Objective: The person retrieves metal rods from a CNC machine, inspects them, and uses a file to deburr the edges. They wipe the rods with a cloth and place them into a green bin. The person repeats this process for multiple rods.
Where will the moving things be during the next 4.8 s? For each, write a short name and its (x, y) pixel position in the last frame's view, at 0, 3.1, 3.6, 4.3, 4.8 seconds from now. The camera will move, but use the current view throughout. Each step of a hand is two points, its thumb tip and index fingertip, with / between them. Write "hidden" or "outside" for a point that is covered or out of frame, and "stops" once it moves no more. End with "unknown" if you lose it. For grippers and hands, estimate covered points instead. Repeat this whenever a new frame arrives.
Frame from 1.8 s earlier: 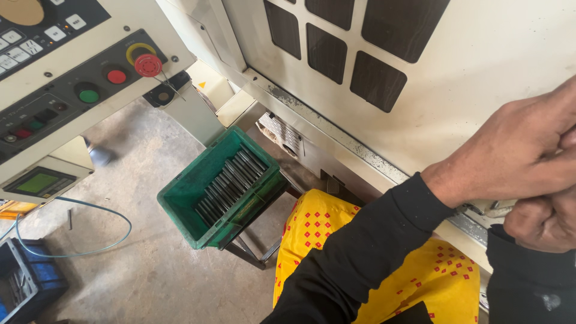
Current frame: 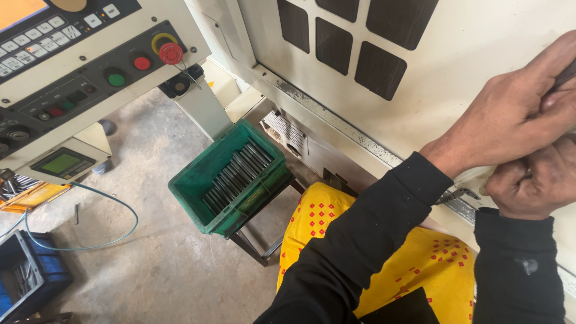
right hand: (521, 150)/(519, 119) (508, 151)/(503, 129) (514, 154)/(509, 132) (527, 157)/(524, 136) (521, 159)/(516, 143)

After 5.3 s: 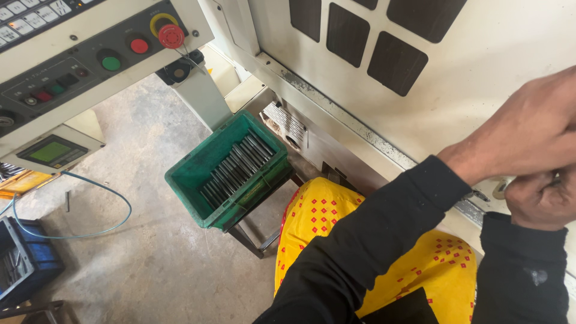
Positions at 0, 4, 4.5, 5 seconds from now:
left hand: outside (254, 148)/(255, 157) (258, 151)/(258, 152) (253, 147)/(253, 145)

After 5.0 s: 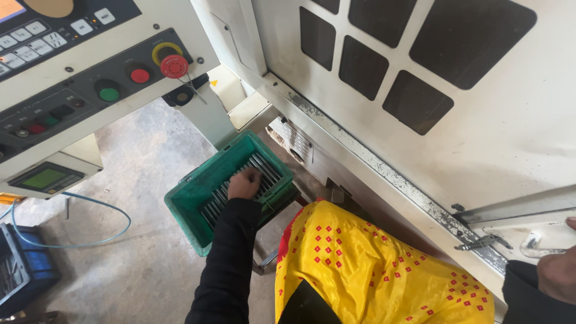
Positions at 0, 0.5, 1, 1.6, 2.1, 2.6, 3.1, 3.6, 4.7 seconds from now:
left hand: (257, 169)/(256, 166) (247, 170)/(244, 153) (318, 136)/(310, 109) outside outside outside outside outside outside
right hand: (564, 245)/(554, 230) (557, 241)/(548, 226) (556, 217)/(545, 202) (566, 213)/(555, 203) (571, 221)/(563, 205) (572, 225)/(569, 215) (567, 228)/(568, 215) (570, 222)/(572, 209) (567, 225)/(573, 200)

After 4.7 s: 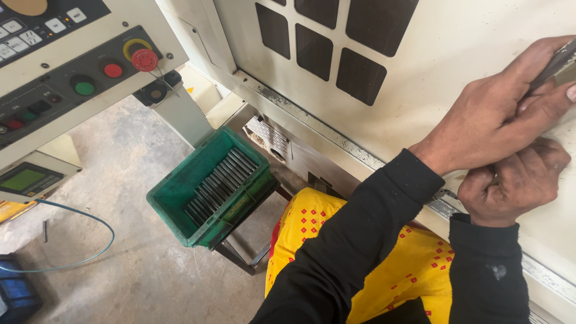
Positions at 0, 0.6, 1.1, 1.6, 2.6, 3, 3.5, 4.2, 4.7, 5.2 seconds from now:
left hand: (562, 103)/(563, 50) (565, 101)/(571, 46) (558, 101)/(572, 54) (565, 98)/(571, 56) (562, 96)/(571, 57) (562, 97)/(571, 60) (564, 96)/(571, 61) (564, 97)/(572, 59) (543, 107)/(538, 59) (507, 102)/(506, 71)
right hand: (489, 163)/(489, 141) (485, 162)/(486, 151) (484, 165)/(483, 151) (482, 164)/(481, 149) (483, 161)/(483, 145) (483, 162)/(482, 146) (483, 162)/(482, 145) (481, 164)/(483, 149) (468, 173)/(472, 157) (447, 172)/(445, 159)

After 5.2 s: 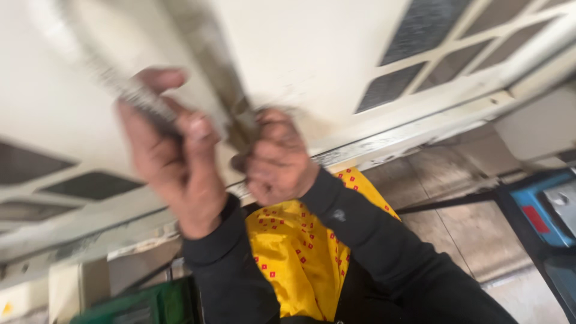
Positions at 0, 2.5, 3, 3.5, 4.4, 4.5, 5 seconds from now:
stepped steel rod: hidden outside outside (573, 274) (400, 245) (404, 248) (397, 250)
right hand: (250, 169)/(236, 165) outside outside outside (373, 235)/(385, 241) (376, 238)/(386, 243) (368, 241)/(381, 245)

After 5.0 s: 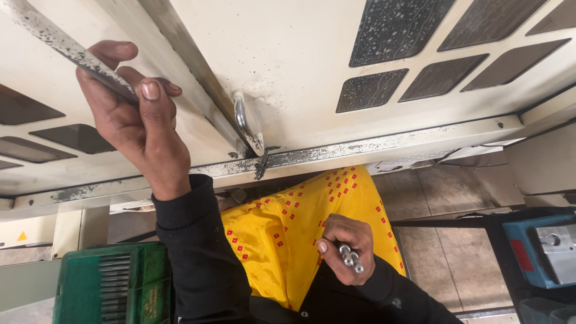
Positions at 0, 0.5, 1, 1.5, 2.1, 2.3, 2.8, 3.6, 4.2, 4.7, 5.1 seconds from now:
cream sliding door with long handle: (54, 90) (54, 90) (54, 90) (54, 90) (54, 90) (54, 90) outside outside outside outside outside
cream sliding door with short handle: (342, 40) (342, 40) (342, 40) (342, 40) (342, 40) (342, 40) outside outside (406, 26) (497, 67) hidden
stepped steel rod: (347, 256) (324, 279) (265, 254) (292, 250) (254, 217) (234, 200) (141, 121) (61, 136) outside outside outside
stepped steel rod: (356, 262) (332, 279) (275, 251) (301, 246) (321, 181) (291, 147) (256, 119) (260, 122) (389, 79) hidden hidden
left hand: (148, 80)/(122, 54) (272, 236)/(287, 238) (257, 240)/(271, 237) (296, 227)/(311, 224) (176, 219)/(216, 196) (77, 169)/(101, 95) (61, 107)/(165, 26) outside/(56, 43) outside outside outside
right hand: (321, 241)/(333, 248) (307, 274)/(325, 271) (286, 263)/(285, 250) (314, 237)/(310, 227) (316, 191)/(305, 181) (262, 132)/(255, 120) (237, 121)/(236, 111) (233, 114)/(233, 108) (368, 74)/(370, 70) (517, 39)/(540, 28) (256, 160)/(248, 151)

